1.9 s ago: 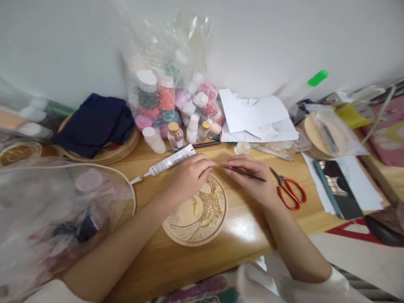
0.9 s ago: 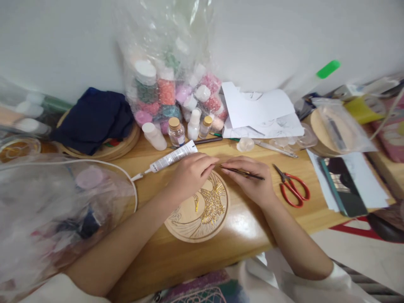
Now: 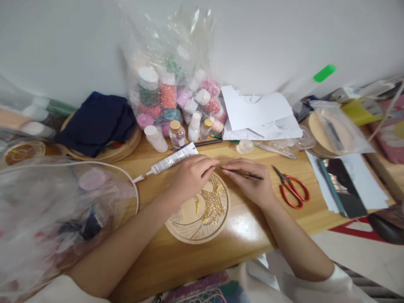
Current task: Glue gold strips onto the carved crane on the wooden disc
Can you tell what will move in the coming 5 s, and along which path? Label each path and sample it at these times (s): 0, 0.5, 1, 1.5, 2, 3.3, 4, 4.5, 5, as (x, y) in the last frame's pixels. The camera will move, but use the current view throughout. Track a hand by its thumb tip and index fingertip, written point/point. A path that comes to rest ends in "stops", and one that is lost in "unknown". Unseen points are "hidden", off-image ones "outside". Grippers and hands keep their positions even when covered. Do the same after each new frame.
black tweezers: (243, 173) (242, 174) (242, 173) (242, 174) (246, 176) (304, 189) hidden hidden hidden
thin gold strip: (219, 166) (219, 167) (219, 166) (218, 167) (219, 165) hidden hidden (331, 214) (320, 211)
left hand: (214, 165)/(220, 164) (214, 166)/(220, 165) (214, 166)/(220, 166) (213, 166)/(220, 166) (211, 167)/(219, 160) (234, 163)/(232, 156) unknown
right hand: (225, 172)/(222, 170) (224, 172)/(221, 171) (224, 173)/(220, 170) (223, 173)/(220, 171) (227, 172)/(222, 169) (273, 175)/(272, 168) unknown

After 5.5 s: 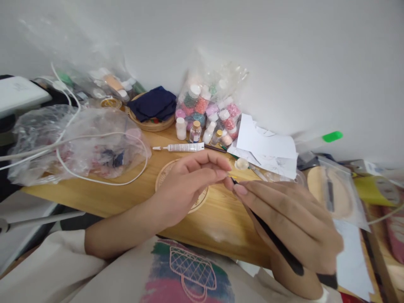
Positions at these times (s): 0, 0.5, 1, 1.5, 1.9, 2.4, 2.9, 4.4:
black tweezers: (270, 231) (233, 201) (224, 200) (221, 200) (222, 200) stops
thin gold strip: (230, 177) (210, 188) (205, 190) stops
left hand: (228, 171)/(230, 170) (173, 197)/(175, 179) (196, 205)/(198, 189) stops
right hand: (249, 205)/(231, 195) (217, 195)/(212, 193) (209, 195)/(206, 194) (208, 196)/(205, 194) (208, 196)/(204, 194) (208, 195)/(204, 194) (208, 195)/(204, 193) (209, 194)/(207, 192)

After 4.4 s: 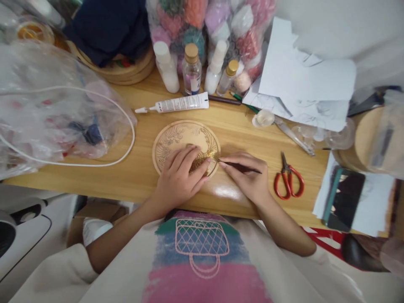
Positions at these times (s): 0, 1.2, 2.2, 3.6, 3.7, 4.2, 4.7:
black tweezers: (241, 167) (252, 159) (252, 159) (239, 166) (239, 166) (240, 165) (242, 164)
right hand: (221, 163)/(218, 162) (229, 156)/(230, 152) (229, 155)/(230, 152) (221, 164)/(217, 162) (221, 163)/(217, 162) (221, 163)/(218, 162) (223, 162)/(220, 160)

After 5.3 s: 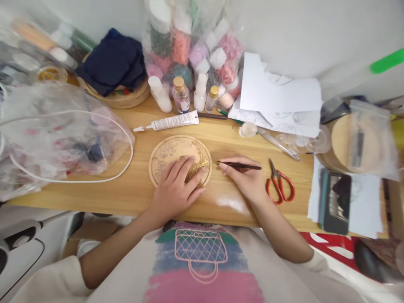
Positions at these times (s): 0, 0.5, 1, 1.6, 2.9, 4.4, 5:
black tweezers: (241, 166) (233, 164) (238, 160) (239, 160) (244, 157) (248, 158) (248, 158)
left hand: (202, 186)/(203, 170) (197, 186)/(200, 165) (196, 181)/(200, 163) (201, 180)/(204, 160) (195, 170)/(205, 146) (196, 175)/(205, 159) (197, 176)/(207, 163)
right hand: (220, 165)/(220, 162) (226, 155)/(222, 153) (230, 153)/(227, 151) (230, 154)/(226, 151) (231, 149)/(230, 147) stops

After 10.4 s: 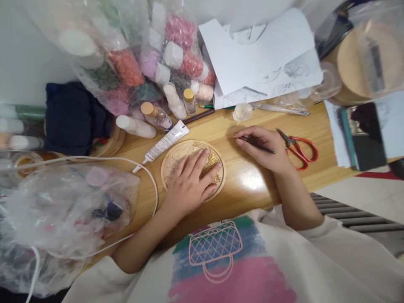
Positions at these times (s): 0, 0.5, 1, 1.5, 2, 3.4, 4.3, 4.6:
black tweezers: (257, 145) (257, 145) (257, 145) (249, 154) (231, 185) (228, 179) stops
right hand: (236, 142)/(235, 141) (236, 142)/(235, 141) (237, 142)/(234, 140) (233, 151)/(231, 143) (230, 183)/(215, 166) (227, 179)/(217, 161) stops

